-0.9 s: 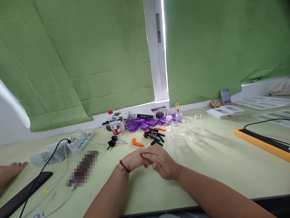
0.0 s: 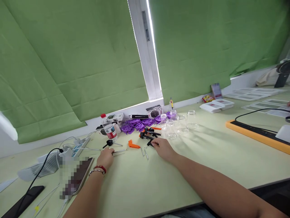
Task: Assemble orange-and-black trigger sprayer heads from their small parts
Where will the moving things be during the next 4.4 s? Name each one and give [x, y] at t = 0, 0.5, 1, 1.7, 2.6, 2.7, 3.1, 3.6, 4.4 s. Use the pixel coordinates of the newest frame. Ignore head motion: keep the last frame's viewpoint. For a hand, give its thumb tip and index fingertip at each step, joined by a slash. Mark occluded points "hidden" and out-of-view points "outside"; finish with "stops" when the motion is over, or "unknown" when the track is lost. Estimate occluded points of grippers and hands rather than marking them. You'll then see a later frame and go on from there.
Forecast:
black sprayer valve with thin tube: [113, 153] [118, 154] [121, 159] [125, 159] [125, 159] [125, 159] [125, 159] [126, 150] [137, 149]
orange trigger lever: [133, 145] [133, 145] [133, 145] [135, 147] [131, 147] [130, 149] [131, 148] [133, 146] [125, 152]
orange-and-black sprayer head body: [151, 142] [151, 142] [151, 142] [151, 141] [148, 138] [149, 138] [147, 138] [148, 137] [143, 142]
left hand: [112, 155]/[114, 152] [118, 158]/[122, 153] [122, 164]/[125, 159] [134, 147]/[135, 148] [131, 144]/[129, 145] [127, 146]/[122, 152] [131, 153]/[124, 160] [133, 151]/[129, 151] [144, 150]/[142, 144]
right hand: [154, 143]/[150, 144] [155, 143]/[151, 145] [154, 145]/[150, 146] [153, 146]/[150, 148] [151, 145]/[150, 143] [152, 145]/[151, 143] [152, 146]/[152, 144] [153, 144]/[154, 141] [150, 148]/[147, 144]

